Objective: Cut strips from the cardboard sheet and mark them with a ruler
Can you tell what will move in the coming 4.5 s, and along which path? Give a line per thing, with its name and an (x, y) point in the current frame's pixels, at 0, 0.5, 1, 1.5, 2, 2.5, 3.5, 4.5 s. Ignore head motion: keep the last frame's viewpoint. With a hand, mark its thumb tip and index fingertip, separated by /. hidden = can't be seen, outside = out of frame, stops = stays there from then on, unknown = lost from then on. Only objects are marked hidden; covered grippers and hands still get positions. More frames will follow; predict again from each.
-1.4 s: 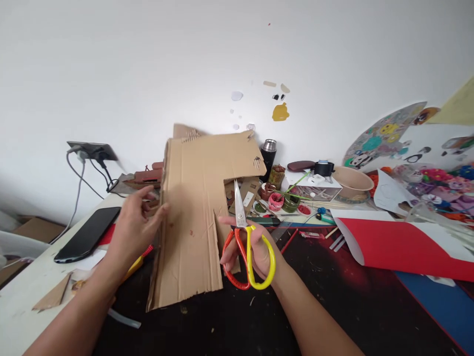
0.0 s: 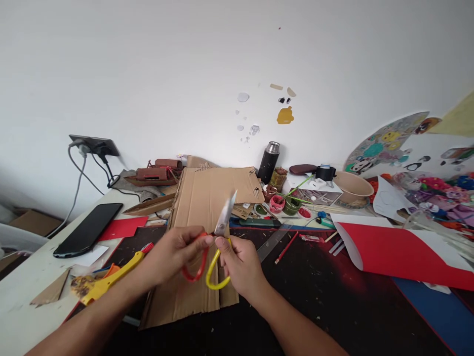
large brown cardboard sheet: (203, 216) (203, 216) (203, 216) (203, 216) (203, 216) (203, 216) (192, 205) hidden
red and yellow handled scissors: (219, 239) (219, 226) (227, 229) (230, 238) (229, 241) (237, 236) (244, 232) (238, 243)
left hand: (211, 235)/(192, 251) (191, 209)/(177, 237) (203, 223)/(198, 247) (192, 218)/(189, 232) (213, 247)/(211, 255) (177, 213)/(174, 209) (168, 198)/(166, 198) unknown
right hand: (217, 236)/(224, 262) (232, 225)/(220, 244) (225, 238)/(214, 238) (227, 231)/(216, 249) (230, 235)/(211, 248) (232, 228)/(228, 236) (243, 226)/(223, 230) (219, 241)/(210, 240)

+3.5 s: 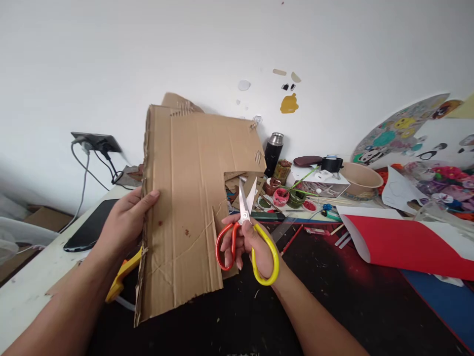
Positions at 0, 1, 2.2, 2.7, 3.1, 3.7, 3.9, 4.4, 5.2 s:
large brown cardboard sheet: (193, 200) hidden (189, 181) (180, 180) (164, 171) (169, 177) (160, 168) (174, 172) (166, 167)
red and yellow handled scissors: (247, 225) (240, 236) (228, 241) (229, 235) (221, 235) (222, 235) (219, 234) (221, 238) (217, 246)
right hand: (245, 219)/(225, 223) (221, 235)/(212, 234) (209, 241)/(213, 247) (204, 238)/(213, 243) (196, 236)/(208, 242) (195, 234)/(203, 241) (195, 234)/(202, 239) (201, 233)/(208, 246) (197, 242)/(209, 257)

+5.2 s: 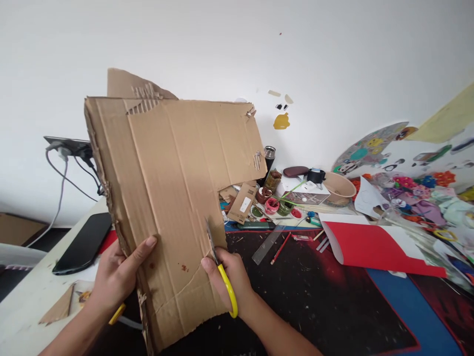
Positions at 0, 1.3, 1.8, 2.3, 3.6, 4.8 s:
large brown cardboard sheet: (175, 206) (181, 198) (182, 205) (184, 203) (184, 201) (184, 209)
red and yellow handled scissors: (218, 263) (217, 263) (217, 262) (220, 253) (217, 260) (225, 264)
left hand: (159, 235)/(153, 237) (161, 229)/(154, 229) (158, 228)/(151, 239) (165, 223)/(162, 230) (165, 224)/(161, 222) (167, 236)/(164, 244)
right hand: (200, 262)/(210, 273) (200, 259)/(203, 270) (188, 279)/(198, 262) (199, 251)/(206, 260) (201, 250)/(202, 263) (203, 260)/(212, 270)

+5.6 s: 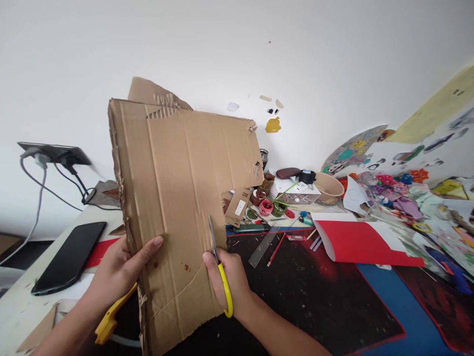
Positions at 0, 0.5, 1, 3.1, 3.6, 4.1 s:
large brown cardboard sheet: (178, 210) (183, 217) (187, 217) (187, 225) (188, 226) hidden
left hand: (165, 236)/(162, 237) (165, 235)/(163, 234) (167, 245)/(158, 256) (172, 246)/(168, 255) (174, 248)/(166, 259) unknown
right hand: (204, 254)/(206, 272) (200, 256)/(200, 270) (202, 262)/(214, 275) (201, 266)/(211, 277) (199, 273)/(216, 281) (208, 261)/(219, 275)

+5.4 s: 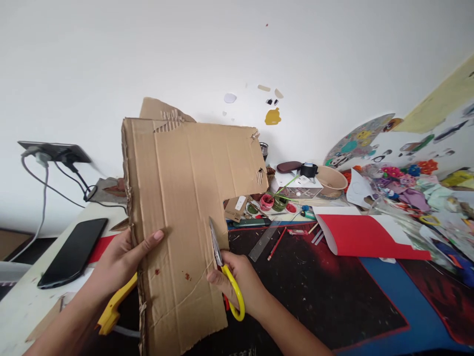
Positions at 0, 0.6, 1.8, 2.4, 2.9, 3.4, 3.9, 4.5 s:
large brown cardboard sheet: (184, 220) (182, 220) (180, 223) (182, 223) (184, 225) (184, 228) stops
left hand: (169, 232)/(167, 230) (166, 231)/(166, 229) (163, 243)/(168, 243) (165, 239)/(169, 235) (166, 238)/(172, 233) (167, 243)/(172, 244) (170, 246)/(173, 253) (173, 245)/(178, 244)
right hand: (203, 279)/(214, 278) (198, 276)/(208, 273) (203, 260)/(215, 273) (205, 255)/(211, 270) (203, 256)/(208, 269) (194, 274)/(212, 278) (197, 266)/(211, 276) (200, 261)/(211, 272)

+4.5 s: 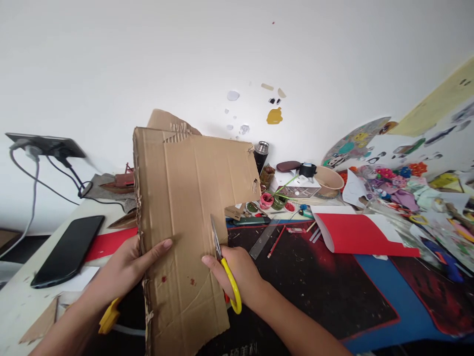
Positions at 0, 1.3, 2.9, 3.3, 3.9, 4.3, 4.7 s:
right hand: (201, 259)/(212, 270) (204, 260)/(212, 271) (206, 260)/(214, 272) (206, 253)/(212, 270) (204, 257)/(209, 270) (200, 264)/(210, 271) (195, 270)/(207, 271)

